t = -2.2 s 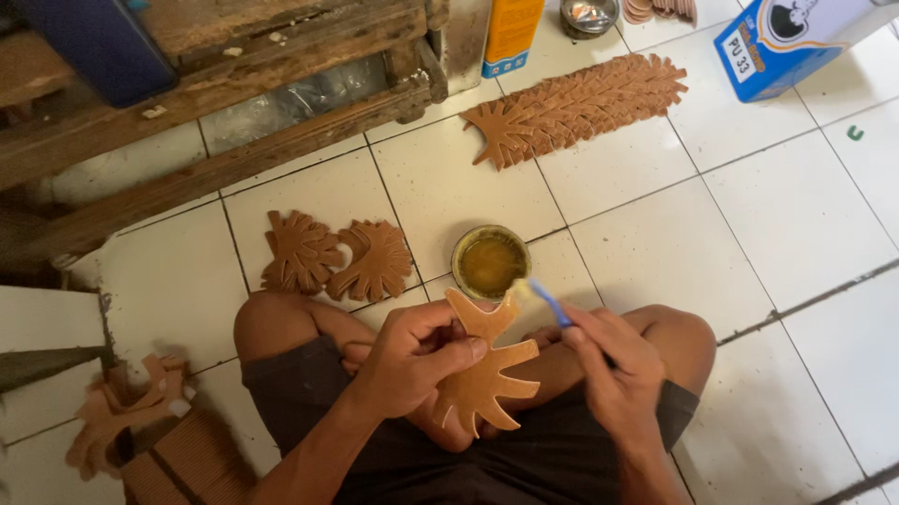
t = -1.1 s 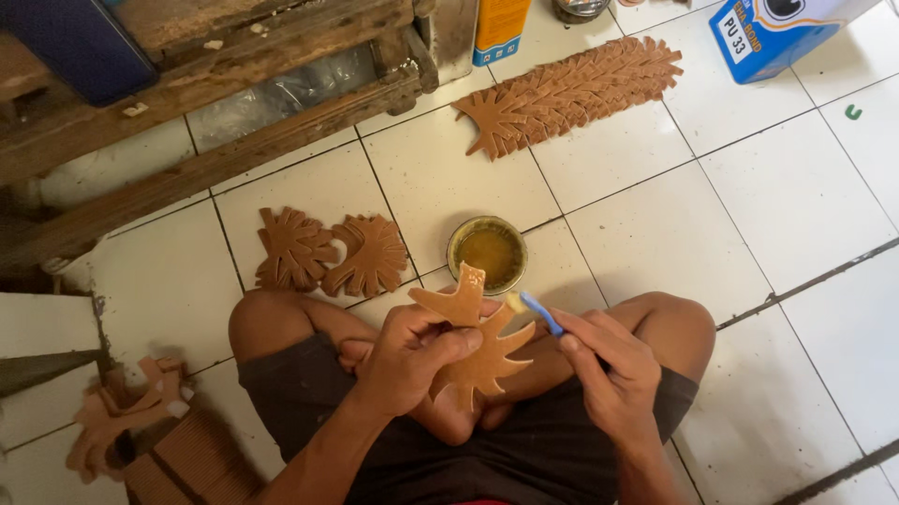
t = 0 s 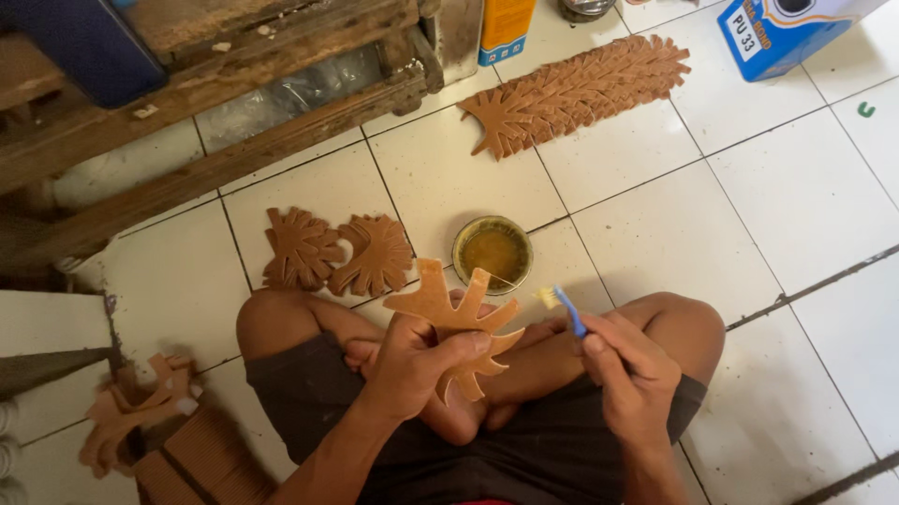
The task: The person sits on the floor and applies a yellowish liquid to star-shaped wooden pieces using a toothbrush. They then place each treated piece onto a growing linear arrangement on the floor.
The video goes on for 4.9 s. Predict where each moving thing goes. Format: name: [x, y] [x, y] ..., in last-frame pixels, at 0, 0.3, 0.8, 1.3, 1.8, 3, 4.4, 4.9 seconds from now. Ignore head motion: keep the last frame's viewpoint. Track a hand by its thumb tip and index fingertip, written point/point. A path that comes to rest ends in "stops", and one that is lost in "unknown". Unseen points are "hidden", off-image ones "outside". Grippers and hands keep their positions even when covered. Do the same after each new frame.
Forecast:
blue toothbrush: [575, 317] [548, 295] [557, 324] [570, 314] [566, 325] [564, 327] [543, 306] [550, 317]
brown star-shaped cutout: [458, 325] [461, 340] [456, 318] [458, 325] [452, 309] [445, 306] [440, 309] [450, 318]
left hand: [482, 340]/[493, 324] [485, 362]/[492, 343] [483, 336]/[492, 316] [478, 338]/[493, 312] [474, 314]/[477, 281] [464, 306]/[470, 278] [467, 312]/[466, 277] [465, 321]/[473, 291]
right hand: [591, 335]/[583, 315] [571, 316]/[566, 296] [573, 343]/[569, 321] [586, 332]/[580, 313] [582, 345]/[573, 322] [574, 335]/[567, 316] [561, 326]/[556, 303] [574, 331]/[570, 310]

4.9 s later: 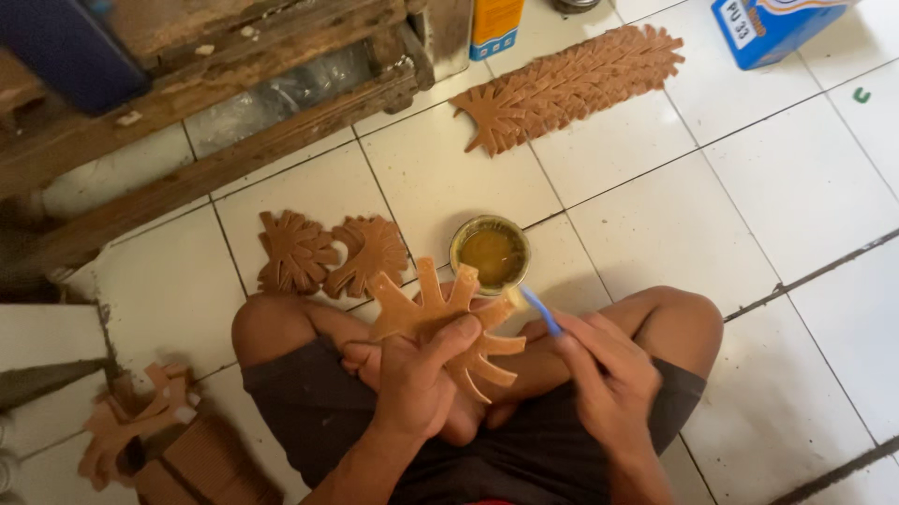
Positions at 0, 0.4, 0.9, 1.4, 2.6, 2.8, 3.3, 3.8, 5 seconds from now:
blue toothbrush: [548, 318] [568, 311] [562, 303] [557, 313] [544, 297] [548, 294] [569, 268] [584, 277] [544, 313]
brown star-shaped cutout: [447, 323] [421, 302] [430, 299] [444, 296] [432, 262] [427, 267] [431, 270] [464, 294] [431, 300]
left hand: [463, 325]/[469, 295] [444, 299]/[437, 272] [443, 289]/[441, 260] [455, 292]/[466, 267] [449, 274]/[466, 277] [442, 276]/[461, 281] [445, 281]/[462, 278] [521, 351]/[495, 315] [462, 316]/[453, 279]
right hand: [573, 332]/[569, 311] [587, 325]/[574, 309] [568, 324]/[566, 305] [528, 329]/[525, 320] [556, 316]/[554, 296] [554, 313]/[551, 294] [573, 295]/[563, 280] [554, 305]/[552, 317] [569, 332]/[563, 320]

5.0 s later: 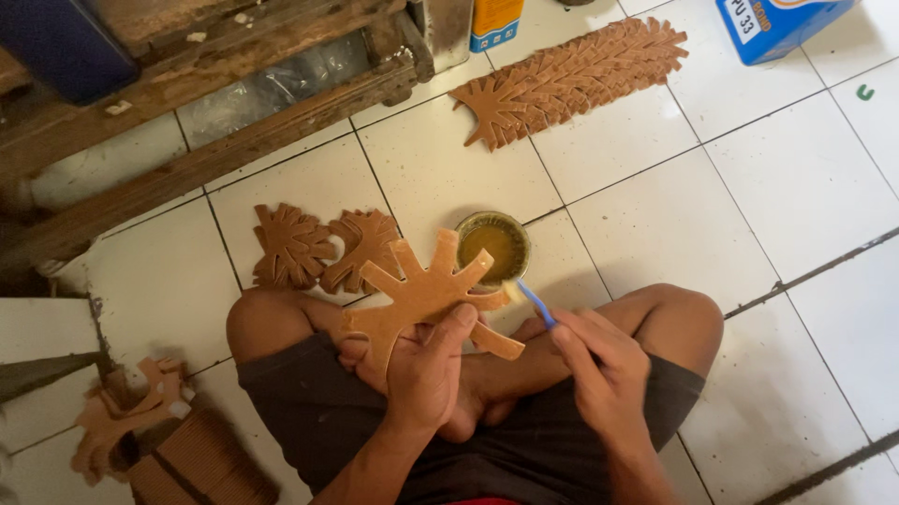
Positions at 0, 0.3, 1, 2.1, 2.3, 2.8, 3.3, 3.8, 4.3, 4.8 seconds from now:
blue toothbrush: [544, 311] [632, 298] [522, 314] [560, 270] [585, 244] [580, 237] [581, 227] stops
brown star-shaped cutout: [428, 297] [404, 285] [401, 268] [418, 260] [439, 246] [452, 177] [473, 102] stops
left hand: [460, 314]/[451, 276] [446, 295]/[456, 283] [441, 264]/[456, 252] [455, 266]/[470, 260] [437, 257]/[454, 258] [441, 194]/[450, 197] [462, 111]/[468, 125] [459, 109]/[463, 113] [462, 112]/[467, 124] [461, 115]/[465, 131]
right hand: [569, 331]/[563, 318] [633, 310]/[619, 292] [540, 329]/[537, 311] [571, 287]/[564, 290] [593, 260]/[582, 253] [588, 247]/[576, 243] [585, 229]/[571, 229] stops

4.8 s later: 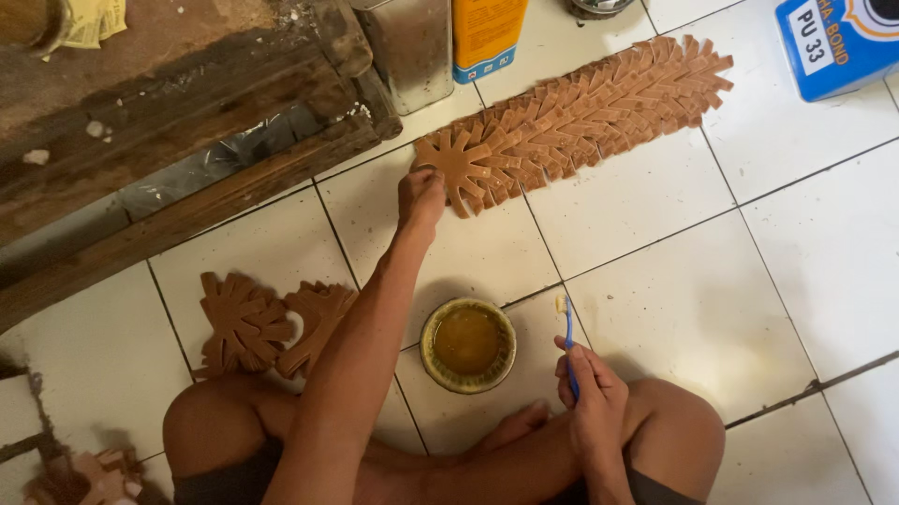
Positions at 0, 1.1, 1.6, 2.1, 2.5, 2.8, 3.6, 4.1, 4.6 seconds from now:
blue toothbrush: [569, 345] [529, 355] [494, 378] [484, 385] outside outside outside outside outside
brown star-shaped cutout: [242, 324] [242, 324] [240, 324] [182, 368] [405, 502] outside outside outside outside
left hand: [440, 171]/[445, 190] [269, 311]/[269, 304] [232, 345]/[195, 303] [143, 421]/[142, 414] outside outside outside outside outside
right hand: [577, 350]/[559, 340] [541, 378]/[532, 365] [504, 399]/[505, 378] [508, 410]/[505, 390] outside outside outside outside outside

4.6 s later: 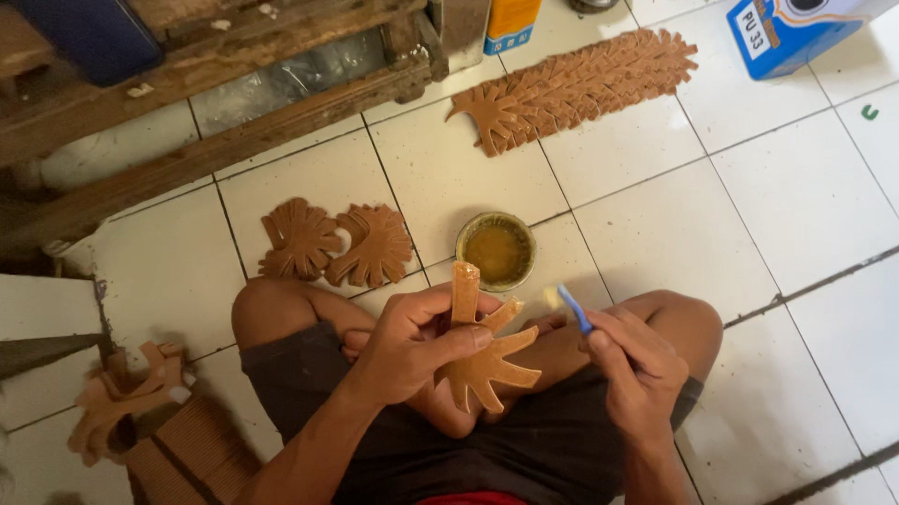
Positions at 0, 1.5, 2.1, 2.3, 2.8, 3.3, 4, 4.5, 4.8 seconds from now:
blue toothbrush: [580, 316] [550, 309] [578, 285] [645, 300] [553, 311] [566, 327] [557, 319] [569, 307] [561, 282]
brown star-shaped cutout: [476, 355] [472, 332] [467, 335] [459, 328] [459, 337] [463, 335] [458, 310] [454, 303] [450, 304]
left hand: [482, 335]/[497, 311] [480, 343]/[495, 304] [475, 345]/[490, 304] [463, 340]/[474, 315] [461, 327]/[486, 301] [460, 328]/[488, 302] [473, 314]/[475, 279] [464, 307]/[461, 269] [459, 306]/[457, 275]
right hand: [590, 332]/[583, 311] [566, 323]/[561, 303] [599, 304]/[593, 296] [649, 307]/[640, 292] [571, 334]/[566, 313] [582, 343]/[575, 324] [573, 342]/[566, 319] [580, 329]/[575, 308] [574, 301]/[571, 286]

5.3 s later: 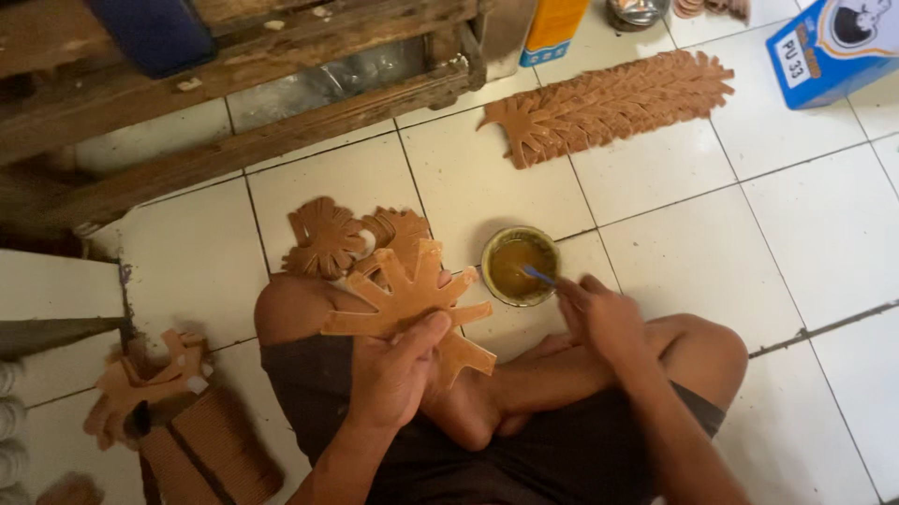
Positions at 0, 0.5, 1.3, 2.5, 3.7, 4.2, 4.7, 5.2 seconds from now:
blue toothbrush: [552, 282] [596, 329] [583, 328] [591, 336] [615, 261] [610, 251] stops
brown star-shaped cutout: [419, 309] [487, 314] [473, 302] [467, 287] [478, 176] [509, 129] stops
left hand: [438, 320]/[432, 281] [505, 332]/[512, 299] [489, 315]/[491, 291] [501, 305]/[507, 286] [472, 182]/[471, 184] [497, 127]/[502, 140] [494, 122]/[499, 134] [493, 124]/[497, 135]
right hand: [573, 297]/[563, 281] [609, 352]/[610, 329] [600, 358]/[592, 338] [603, 353]/[596, 332] [624, 266]/[612, 262] [618, 252]/[605, 249] stops

